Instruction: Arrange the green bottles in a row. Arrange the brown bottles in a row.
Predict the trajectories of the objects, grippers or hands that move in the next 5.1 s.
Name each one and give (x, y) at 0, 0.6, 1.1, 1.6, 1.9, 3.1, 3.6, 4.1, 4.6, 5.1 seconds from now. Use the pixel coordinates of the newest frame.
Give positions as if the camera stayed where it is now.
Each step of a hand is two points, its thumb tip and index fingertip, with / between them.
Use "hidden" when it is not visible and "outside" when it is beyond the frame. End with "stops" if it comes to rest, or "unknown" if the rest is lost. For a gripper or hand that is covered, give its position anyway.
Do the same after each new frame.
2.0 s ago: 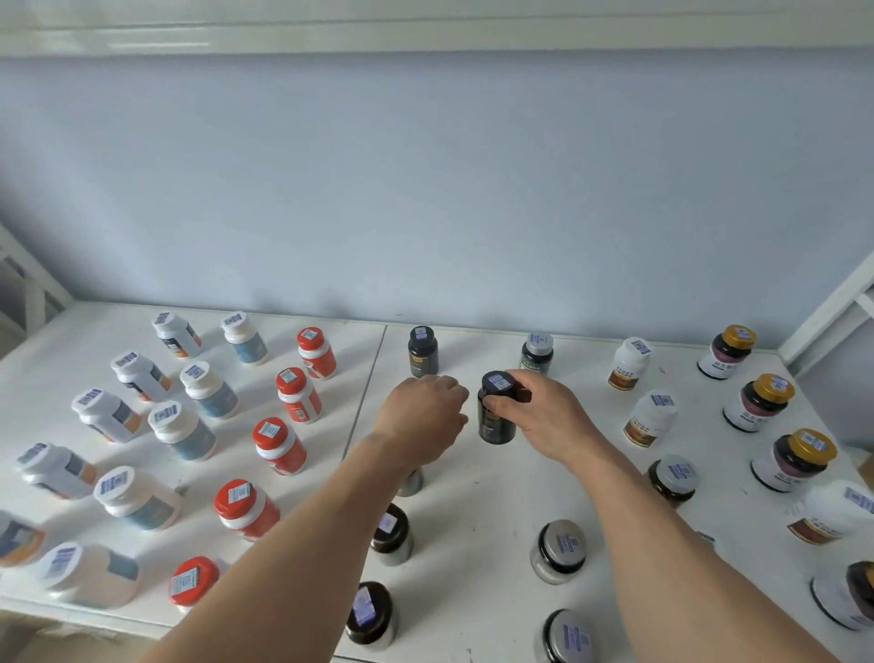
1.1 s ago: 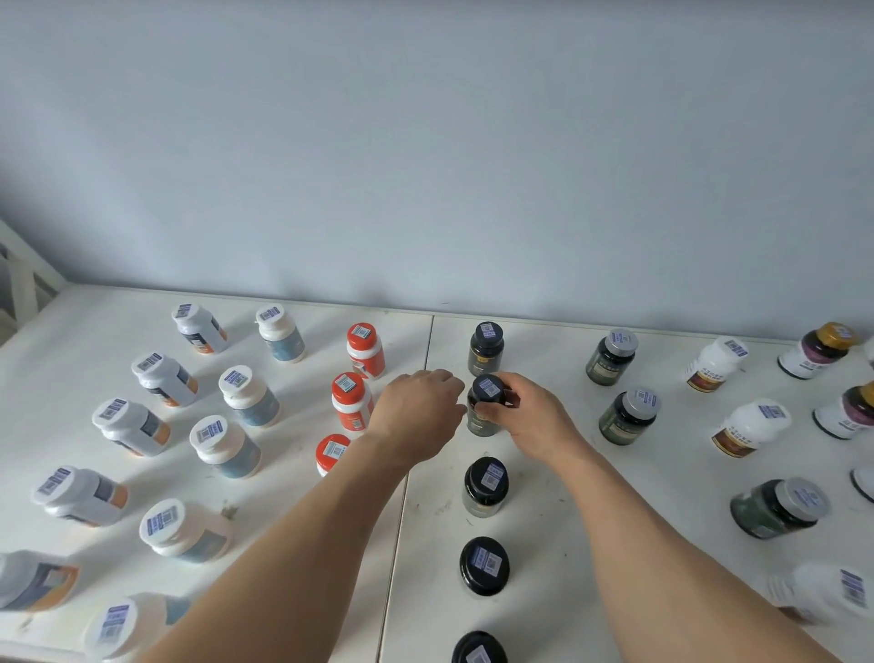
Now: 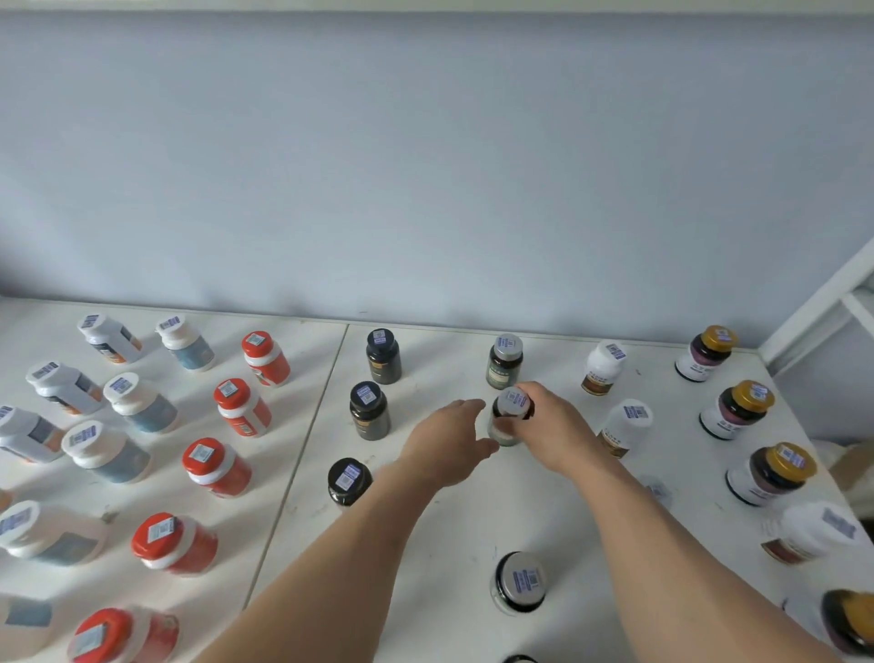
green bottle with silver cap: (505, 361) (505, 361) (505, 361) (505, 361) (505, 361) (516, 331) (501, 356) stops
left hand: (494, 437)/(482, 397) (510, 436)/(514, 415) (486, 431)/(482, 401) (479, 421)/(473, 401) (479, 378)/(471, 363) (512, 352)/(515, 340) (480, 369)/(475, 363) (490, 362)/(486, 361) (563, 478)/(555, 459) outside
right hand: (495, 421)/(506, 397) (503, 379)/(514, 380) (500, 400)/(507, 381) (497, 419)/(508, 377) (503, 350)/(520, 322) (510, 311)/(515, 302) (497, 356)/(501, 331) (523, 357)/(518, 352) (592, 467)/(588, 444) outside

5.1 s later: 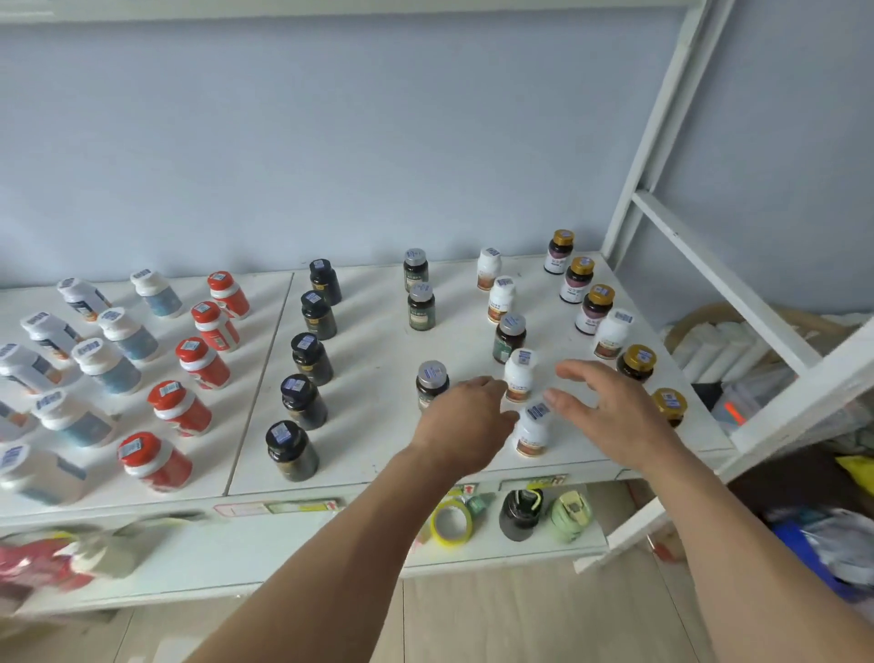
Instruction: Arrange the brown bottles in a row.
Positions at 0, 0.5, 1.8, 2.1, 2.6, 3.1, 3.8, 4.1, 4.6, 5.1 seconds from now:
white bottle with brown label: (519, 373) (519, 373) (519, 373) (519, 373) (519, 373) (519, 373) (518, 373) (529, 358) (528, 342) (519, 362)
left hand: (513, 406)/(501, 386) (532, 492)/(506, 445) (540, 451)/(520, 435) (551, 458)/(545, 437) (558, 454)/(551, 433) (511, 441)/(503, 415) (506, 372)/(502, 350) (526, 378)/(508, 353) (524, 365)/(523, 355) (499, 361)/(498, 342)
right hand: (546, 389)/(553, 363) (554, 484)/(569, 439) (527, 426)/(528, 395) (541, 402)/(541, 385) (538, 393)/(544, 390) (525, 426)/(527, 401) (518, 374)/(518, 345) (525, 347)/(530, 337) (519, 323)/(529, 316) (515, 364)/(518, 344)

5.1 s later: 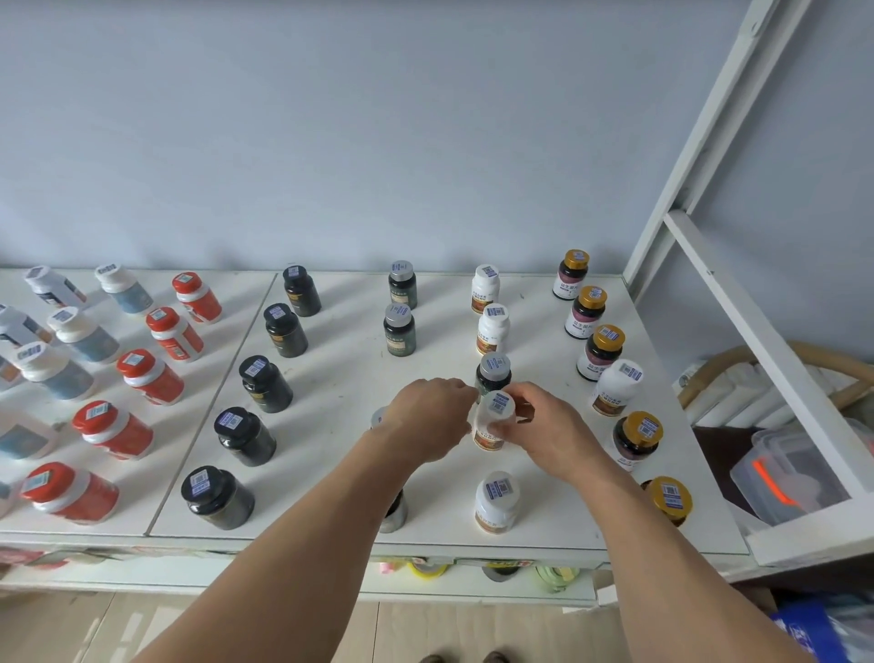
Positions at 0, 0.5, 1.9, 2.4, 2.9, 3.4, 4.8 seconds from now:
dark green bottle with silver cap: (493, 372) (491, 377) (493, 342) (464, 351) (411, 365) (401, 375) (411, 328)
white bottle with brown label: (492, 328) (492, 328) (492, 328) (492, 328) (492, 328) (492, 328) (493, 294)
left hand: (470, 415)/(474, 389) (468, 390)/(467, 373) (489, 357)/(492, 351) (439, 347)/(433, 335) (379, 346)/(375, 337) (371, 334)/(369, 329) (496, 317)/(499, 308)
right hand: (488, 423)/(497, 395) (495, 370)/(511, 343) (473, 311)/(492, 307) (447, 333)/(460, 317) (389, 357)/(399, 340) (374, 376)/(391, 346) (481, 266)/(490, 275)

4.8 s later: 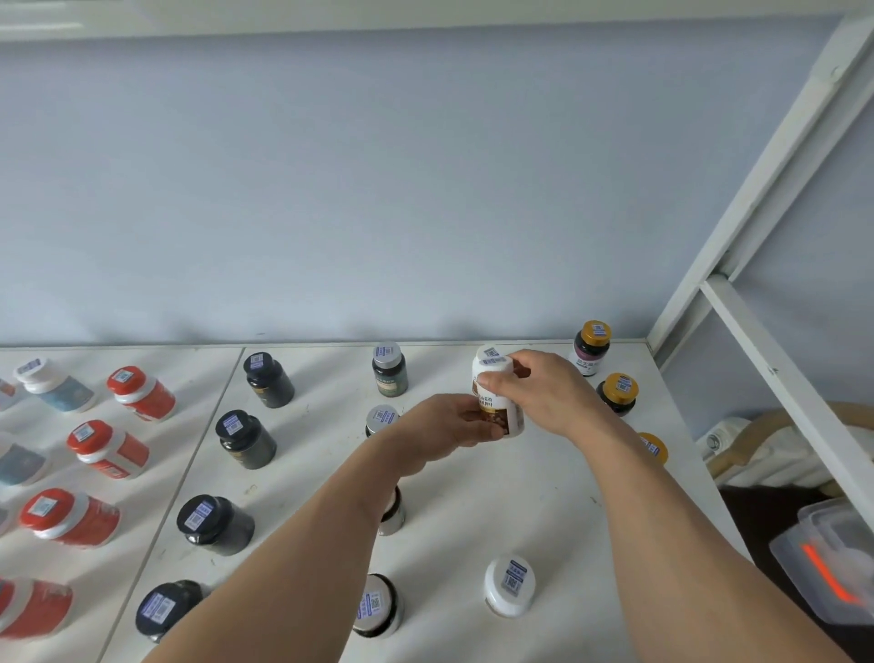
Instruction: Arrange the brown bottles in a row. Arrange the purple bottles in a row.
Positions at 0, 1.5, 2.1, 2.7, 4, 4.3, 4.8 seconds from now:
white bottle with brown label: (500, 396) (498, 426) stops
left hand: (505, 433)/(507, 417) (474, 387)/(462, 358) (492, 371)/(499, 358) (463, 380)/(455, 364) (536, 524)/(518, 496) outside/(615, 626) outside
right hand: (484, 370)/(494, 374) (480, 362)/(489, 346) (480, 319)/(495, 320) (478, 349)/(487, 338) (592, 516)/(594, 497) outside/(722, 606) outside

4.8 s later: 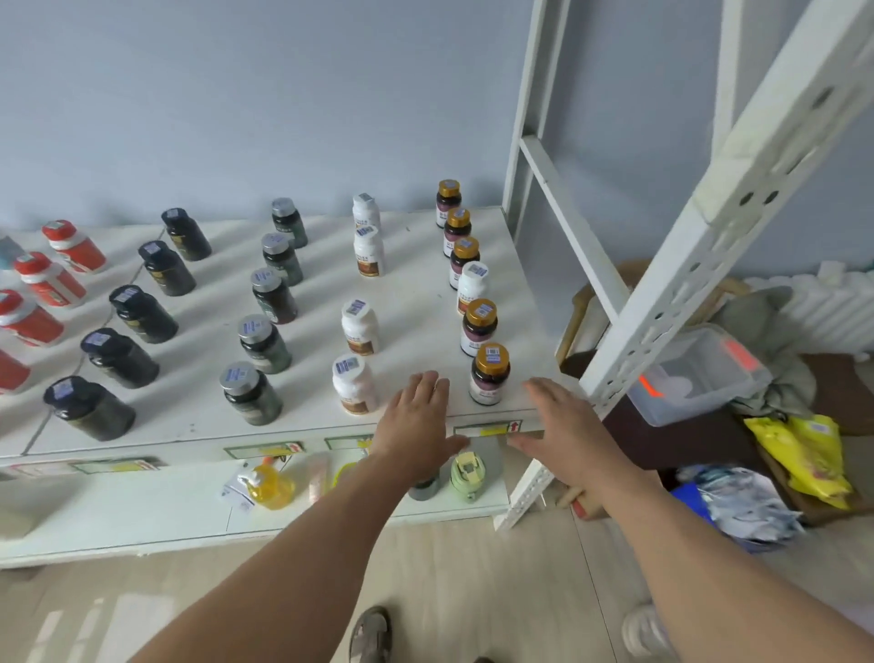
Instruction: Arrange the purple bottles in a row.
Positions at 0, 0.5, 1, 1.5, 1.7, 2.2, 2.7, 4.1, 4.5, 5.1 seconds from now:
purple bottle with gold cap: (489, 373) (489, 373) (489, 373) (489, 373) (489, 374) (504, 368) (503, 360) (488, 375) stops
purple bottle with gold cap: (478, 325) (478, 325) (478, 325) (478, 325) (478, 325) (478, 325) (478, 325) (478, 305) (479, 303) (479, 326)
left hand: (471, 430)/(445, 371) (470, 423)/(442, 387) (468, 421)/(443, 382) (475, 419)/(444, 377) (492, 412)/(469, 370) (511, 392)/(506, 376) (509, 382)/(505, 364) (475, 331)/(458, 317) (474, 324)/(466, 314) (461, 332)/(459, 307)
right hand: (505, 429)/(526, 375) (512, 429)/(525, 400) (518, 425)/(522, 398) (511, 383)/(523, 356) (483, 372)/(497, 331) (488, 342)/(501, 337) (488, 330)/(498, 330) (457, 292)/(477, 273) (456, 272)/(478, 267) (462, 320)/(474, 298)

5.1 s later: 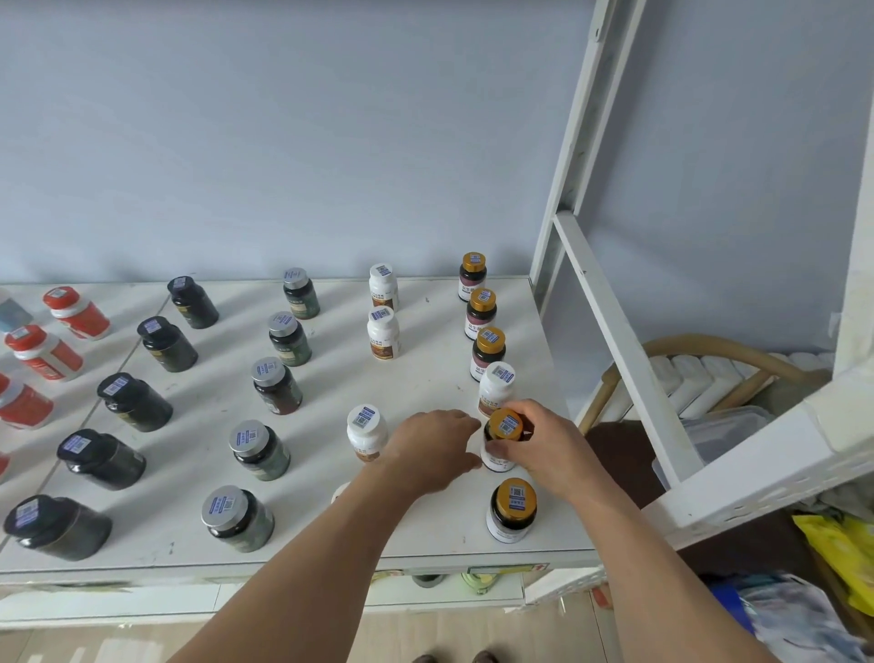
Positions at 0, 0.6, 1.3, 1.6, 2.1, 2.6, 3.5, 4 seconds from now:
white bottle with brown label: (496, 387) (496, 389) (492, 368) (492, 367) (490, 381) (488, 389) (485, 394) (456, 386)
left hand: (482, 450)/(480, 413) (475, 402)/(470, 370) (484, 389)/(482, 380) (485, 388)/(483, 380) (476, 387)/(472, 363) (468, 377)/(463, 353) (469, 355)/(457, 336) (446, 353)/(436, 336)
right hand: (484, 441)/(498, 408) (484, 381)/(501, 353) (478, 344)/(491, 336) (477, 341)/(492, 334) (476, 368)/(490, 353) (477, 343)/(504, 327) (468, 368)/(506, 350) (456, 359)/(483, 339)

